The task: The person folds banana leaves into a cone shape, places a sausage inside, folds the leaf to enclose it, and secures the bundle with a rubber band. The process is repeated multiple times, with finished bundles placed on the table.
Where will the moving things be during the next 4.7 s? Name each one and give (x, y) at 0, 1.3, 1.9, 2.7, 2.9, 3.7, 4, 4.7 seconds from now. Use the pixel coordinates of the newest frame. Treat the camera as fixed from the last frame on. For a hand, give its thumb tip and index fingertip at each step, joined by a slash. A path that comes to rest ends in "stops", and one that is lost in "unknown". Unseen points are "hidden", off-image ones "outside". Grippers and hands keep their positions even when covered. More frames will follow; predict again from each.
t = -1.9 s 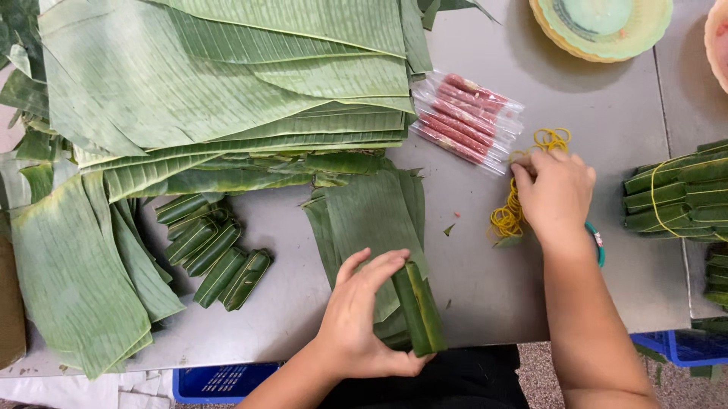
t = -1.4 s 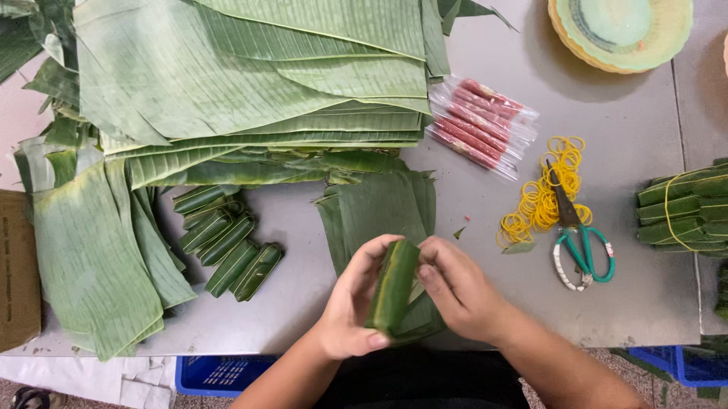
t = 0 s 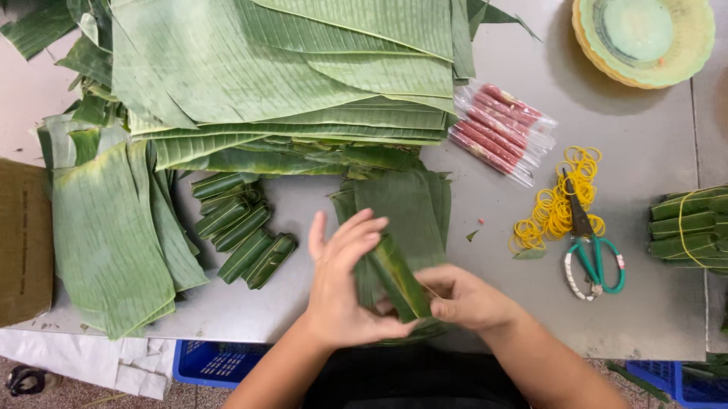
rolled banana leaf bundle: (398, 278) (246, 237) stops
green banana leaf with yellow edge: (375, 20) (365, 1) (417, 98) (401, 176) (394, 176) (402, 174) (386, 210) (404, 237)
left hand: (417, 319)/(373, 239) (297, 364)/(319, 338) (317, 283)/(337, 238) (321, 222)/(343, 212) (318, 223)/(341, 213) (264, 237)/(229, 206) (363, 238)/(377, 225) (381, 281)/(378, 268)
right hand: (427, 302)/(390, 270) (374, 38)/(382, 12) (429, 195)/(424, 179) (418, 231)/(410, 243) (422, 238)/(411, 242) (385, 278)/(378, 287) (424, 239)/(406, 237) (387, 289)/(388, 283)

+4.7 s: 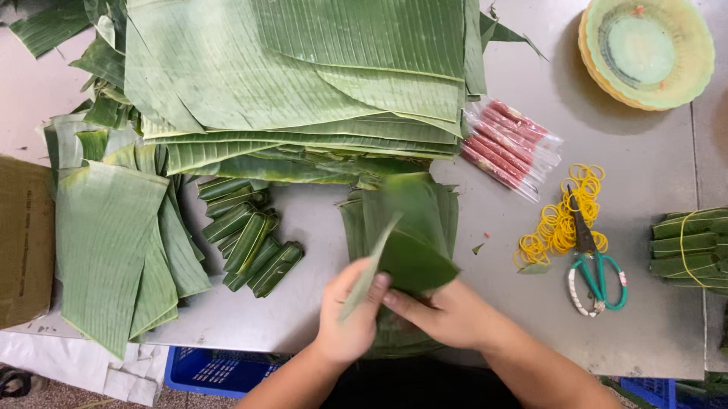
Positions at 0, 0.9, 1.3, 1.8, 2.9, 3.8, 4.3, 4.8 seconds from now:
green banana leaf with yellow edge: (404, 244) (343, 239) (186, 277) (53, 321) (51, 379) (236, 249) (217, 201) (244, 228)
wide dark green banana leaf: (362, 36) (362, 36) (362, 36) (362, 36) (362, 36) (352, 10) (355, 157) (515, 86)
left hand: (381, 288)/(378, 275) (347, 266)/(364, 236) (207, 258)/(231, 244) (62, 316)/(89, 291) (61, 358)/(93, 326) (240, 241)/(266, 214) (281, 197)/(297, 182) (240, 218)/(261, 192)
right hand: (387, 297)/(388, 291) (361, 279)/(356, 232) (343, 297)/(338, 311) (271, 381)/(253, 319) (259, 379)/(247, 385) (397, 69)/(390, 59) (426, 236)/(407, 209) (520, 194)/(517, 164)

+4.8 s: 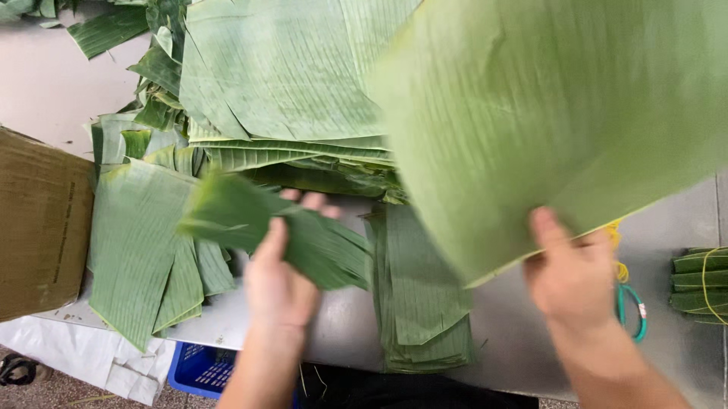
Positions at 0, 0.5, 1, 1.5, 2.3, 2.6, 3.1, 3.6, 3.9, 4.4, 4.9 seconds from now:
green banana leaf with yellow edge: (273, 231) (302, 216) (188, 255) (240, 277) (353, 325) (319, 336) (279, 348) (252, 356) (353, 296) (299, 219) hidden
wide dark green banana leaf: (546, 114) (420, 214) (228, 218) (457, 239) (608, 185) (591, 207) (558, 195) (446, 336) stops
pale green banana leaf sheet: (423, 70) (423, 70) (423, 70) (423, 70) (423, 70) (423, 70) (423, 70) (423, 70) (421, 68) (376, 150) (389, 206)
left hand: (271, 220)/(291, 197) (364, 239)/(367, 224) (245, 231)/(270, 220) (421, 289)/(422, 269) (383, 342)/(368, 316) (400, 325)/(398, 270) (326, 399)/(326, 387) (255, 381)/(256, 350) (358, 289)/(376, 284) (329, 239)/(362, 214) (379, 245)/(374, 220)
right hand: (545, 215)/(543, 186) (522, 229)/(496, 215) outside/(722, 263) (451, 242)/(463, 220) (607, 203)/(606, 181) (576, 216)/(586, 175) (530, 208)/(529, 198) (472, 177)/(475, 161) (400, 123)/(418, 92) (478, 216)/(481, 190) (473, 257)/(477, 230)

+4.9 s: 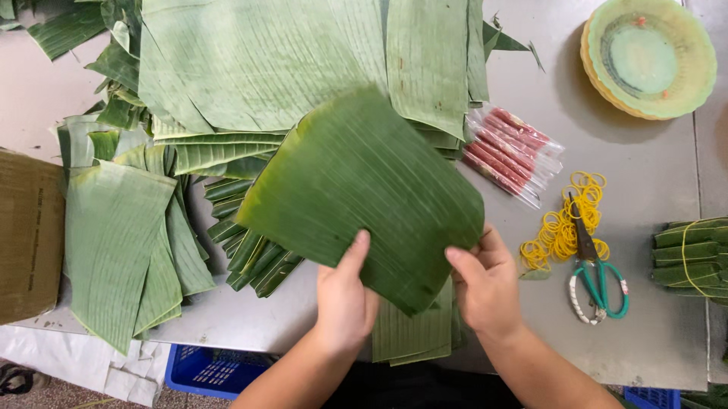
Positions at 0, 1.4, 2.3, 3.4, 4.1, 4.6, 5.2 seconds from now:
pale green banana leaf sheet: (364, 199) (425, 298) (422, 258) (418, 250) (420, 237) (424, 244) hidden
plastic-wrapped pink sausage: hidden hidden (482, 204) (410, 272) hidden hidden hidden
left hand: (359, 239)/(354, 213) (393, 266)/(412, 272) (417, 306)/(422, 279) (408, 288)/(409, 269) (413, 268)/(417, 246) (406, 328)/(426, 307) (423, 273)/(425, 253)
right hand: (455, 247)/(458, 219) (430, 292)/(423, 270) (487, 229)/(483, 226) (425, 290)/(423, 272) (435, 257)/(425, 239) (437, 267)/(433, 245) (457, 275)/(457, 252)

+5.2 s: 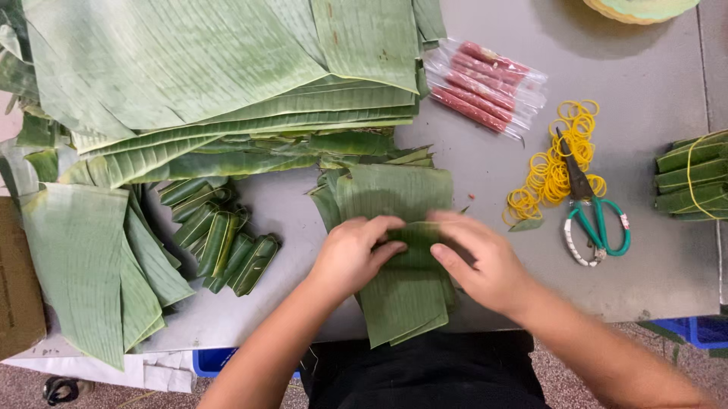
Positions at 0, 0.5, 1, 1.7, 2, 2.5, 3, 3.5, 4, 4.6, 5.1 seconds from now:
rolled banana leaf bundle: (412, 241) (399, 266) (390, 238) (375, 240) (377, 271) (402, 282) (413, 298) (402, 272) (428, 284) (418, 292) (396, 291)
left hand: (400, 250)/(400, 229) (392, 283)/(391, 261) (384, 257)/(380, 239) (388, 259)/(379, 220) (390, 281)/(391, 245) (398, 343)/(386, 224) (397, 305)/(417, 255) (405, 302)/(408, 238) (412, 309)/(430, 264) (423, 324)/(390, 252) (394, 351)/(387, 233)
right hand: (434, 249)/(432, 224) (410, 281)/(405, 254) (399, 249)/(394, 222) (405, 247)/(396, 202) (403, 298)/(402, 236) (421, 326)/(406, 266) (406, 309)/(395, 292) (415, 322)/(402, 287) (450, 278)/(433, 263) (553, 154)/(566, 146) (417, 267)/(413, 253)

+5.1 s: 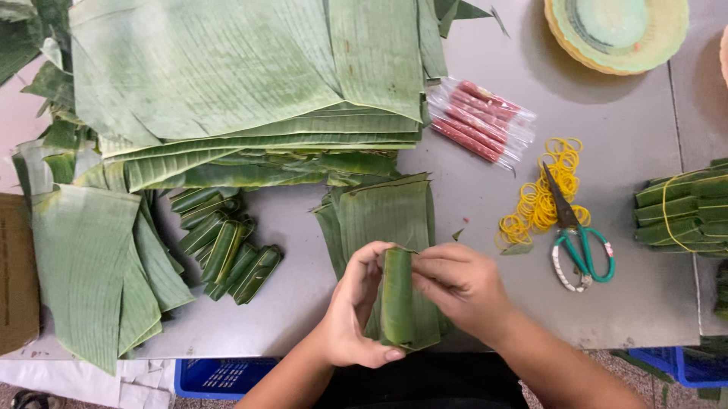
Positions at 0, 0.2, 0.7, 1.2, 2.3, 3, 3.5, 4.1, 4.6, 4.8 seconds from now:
rolled banana leaf bundle: (397, 297) (376, 305) (351, 289) (352, 270) (353, 300) (231, 255) stops
yellow rubber band: (406, 250) (383, 253) (384, 280) (351, 267) (363, 296) hidden hidden hidden (252, 245) (252, 245)
large pale banana leaf: (201, 70) (201, 70) (201, 70) (201, 70) (201, 70) (201, 70) (191, 91) (210, 137) (341, 172) (369, 182)
narrow pale banana leaf piece: (375, 57) (375, 57) (375, 57) (375, 57) (375, 57) (375, 57) (358, 61) (429, 169) (475, 148) (496, 176)
left hand: (395, 353)/(389, 243) (375, 360)/(368, 245) (365, 348)/(368, 242) (355, 317)/(347, 233) (378, 335)/(345, 246) (232, 306)/(242, 251) (307, 284)/(280, 234) (290, 207)/(305, 194) (394, 269)/(410, 257) (381, 260)/(395, 247)
right hand: (416, 277)/(413, 264) (397, 280)/(392, 270) (403, 261)/(398, 263) (378, 321)/(384, 316) (382, 320)/(365, 277) (358, 238)/(354, 232) (360, 152)/(353, 139) (447, 177)/(441, 170) (462, 191)/(433, 183) (430, 208)/(427, 188)

